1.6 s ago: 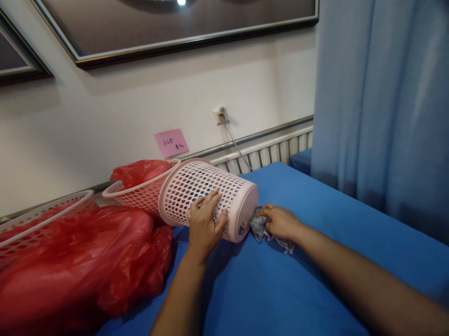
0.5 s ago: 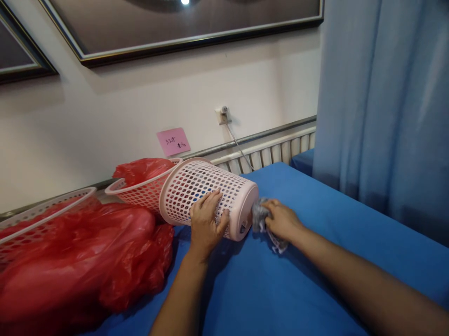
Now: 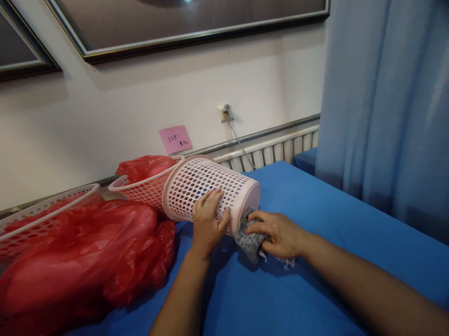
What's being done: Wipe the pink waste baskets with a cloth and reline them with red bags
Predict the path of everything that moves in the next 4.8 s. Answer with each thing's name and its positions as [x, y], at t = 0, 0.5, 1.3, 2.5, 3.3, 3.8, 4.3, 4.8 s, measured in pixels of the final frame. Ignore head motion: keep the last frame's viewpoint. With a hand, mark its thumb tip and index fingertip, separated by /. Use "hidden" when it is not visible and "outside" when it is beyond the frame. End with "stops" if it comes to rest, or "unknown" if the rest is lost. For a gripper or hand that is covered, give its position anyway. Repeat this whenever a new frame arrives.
gray cleaning cloth: [250, 238] [265, 220] [259, 215] [262, 219] [265, 198] [256, 189] [253, 193] [249, 215]
left hand: [226, 208]/[225, 192] [227, 208]/[225, 193] [227, 208]/[225, 193] [227, 208]/[225, 194] [222, 203]/[221, 203] [233, 192]/[232, 180] [230, 195]/[230, 183] [228, 196]/[228, 184]
right hand: [265, 238]/[244, 229] [271, 216]/[264, 207] [264, 214]/[258, 200] [265, 218]/[261, 206] [270, 201]/[265, 185] [263, 201]/[255, 181] [262, 202]/[256, 184] [257, 225]/[245, 210]

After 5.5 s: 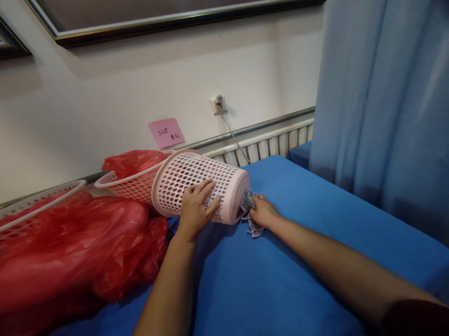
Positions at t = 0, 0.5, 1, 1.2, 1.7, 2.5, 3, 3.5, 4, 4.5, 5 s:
pink mesh waste basket: [201, 187] [199, 187] [197, 187] [198, 186] [204, 185] [208, 197] stops
gray cleaning cloth: [250, 209] [251, 205] [249, 210] [253, 204] [258, 198] [272, 194] [260, 216] [238, 249] [268, 201] [258, 228] [260, 218]
left hand: [219, 196]/[218, 183] [217, 198]/[216, 185] [211, 195]/[211, 186] [175, 190]/[158, 181] [163, 197]/[168, 203] [228, 198]/[228, 183] stops
right hand: [252, 208]/[248, 196] [255, 203]/[250, 191] [252, 209]/[246, 199] [256, 203]/[251, 191] [260, 194]/[255, 187] [274, 199]/[276, 183] [262, 218]/[261, 203] [252, 264]/[239, 257] [274, 209]/[270, 194] [264, 224]/[257, 213] [265, 216]/[258, 205]

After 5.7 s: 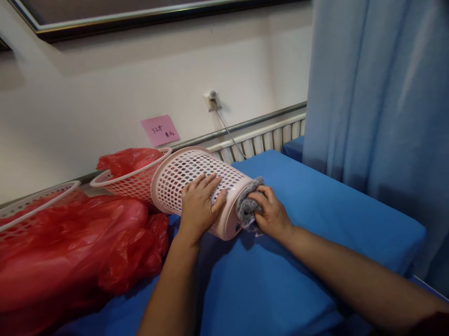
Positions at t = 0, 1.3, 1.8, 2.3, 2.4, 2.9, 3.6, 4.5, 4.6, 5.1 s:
pink mesh waste basket: [203, 190] [209, 189] [220, 190] [219, 188] [219, 190] [225, 185] [226, 186] [228, 183] stops
gray cleaning cloth: [248, 203] [257, 236] [261, 208] [261, 213] [267, 212] [244, 210] [229, 219] [225, 229] [229, 223] [235, 221]
left hand: [224, 191]/[223, 179] [168, 192]/[167, 196] [247, 223]/[245, 205] [203, 214]/[201, 213] [208, 220]/[205, 218] [218, 223]/[212, 222] [213, 220]/[214, 222] [206, 216]/[209, 227] [200, 216]/[203, 229] [224, 218]/[223, 219]
right hand: [257, 210]/[246, 197] [257, 228]/[248, 223] [259, 205]/[260, 190] [259, 210]/[256, 195] [261, 205]/[262, 193] [248, 213]/[246, 201] [247, 227]/[229, 215] [235, 240]/[219, 222] [241, 230]/[227, 221] [242, 230]/[228, 218]

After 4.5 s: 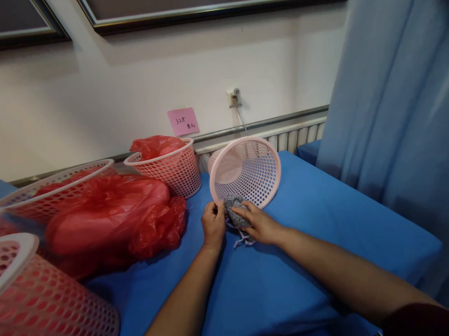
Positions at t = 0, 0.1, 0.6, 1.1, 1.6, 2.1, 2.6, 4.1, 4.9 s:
gray cleaning cloth: [237, 216] [241, 211] [246, 210] [242, 214] [249, 204] [250, 203] [253, 202] [255, 204] [241, 221]
left hand: [223, 201]/[224, 211] [218, 200]/[218, 212] [238, 205]/[236, 206] [217, 199]/[215, 208] [241, 208]/[236, 208] [225, 201]/[223, 207] [225, 201]/[224, 203] [218, 198]/[217, 202] [210, 195]/[211, 201]
right hand: [246, 226]/[232, 209] [251, 218]/[239, 209] [252, 219]/[240, 206] [255, 224]/[239, 213] [262, 213]/[249, 204] [261, 212]/[250, 205] [265, 207]/[254, 202] [267, 207]/[259, 205] [253, 223]/[245, 223]

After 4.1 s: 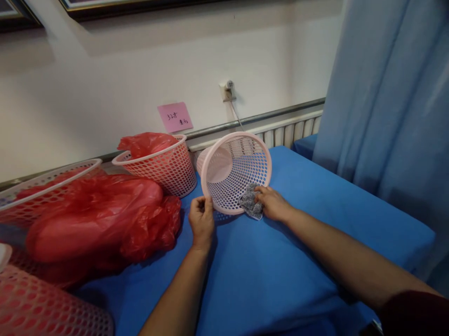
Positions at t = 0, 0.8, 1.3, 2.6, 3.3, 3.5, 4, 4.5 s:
gray cleaning cloth: [251, 202] [238, 220] [247, 200] [242, 204] [251, 202] [254, 197] [243, 209] [257, 194]
left hand: [212, 197]/[212, 200] [205, 194]/[206, 200] [205, 193]/[205, 201] [208, 196]/[211, 208] [236, 205]/[231, 205] [225, 200]/[224, 203] [212, 198]/[215, 208] [206, 197]/[207, 210]
right hand: [264, 204]/[256, 202] [250, 220]/[241, 221] [257, 208]/[244, 203] [253, 218]/[236, 214] [260, 212]/[245, 203] [262, 203]/[252, 197] [254, 218]/[239, 210] [264, 203]/[253, 197]

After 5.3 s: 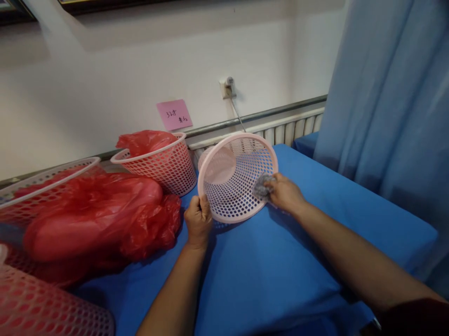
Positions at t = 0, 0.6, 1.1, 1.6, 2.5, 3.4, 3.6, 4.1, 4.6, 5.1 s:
pink mesh waste basket: [238, 176] [240, 174] [243, 174] [245, 167] [241, 172] [236, 165] [239, 172] [237, 171] [239, 171] [227, 164]
gray cleaning cloth: [262, 188] [217, 176] [245, 215] [200, 188] [279, 170] [230, 194] [218, 165] [257, 206] [251, 204] [258, 238]
left hand: [205, 196]/[205, 210] [213, 196]/[212, 206] [208, 200]/[212, 211] [223, 204]/[219, 211] [226, 204]/[224, 209] [218, 202]/[228, 209] [209, 202]/[228, 208] [225, 202]/[222, 204] [228, 203]/[225, 207] [213, 196]/[211, 204]
right hand: [272, 192]/[263, 187] [229, 173]/[222, 161] [256, 219]/[248, 216] [210, 192]/[203, 190] [281, 170]/[284, 161] [248, 199]/[239, 183] [238, 181]/[221, 170] [267, 203]/[260, 206] [260, 211]/[250, 202] [270, 231]/[253, 231]

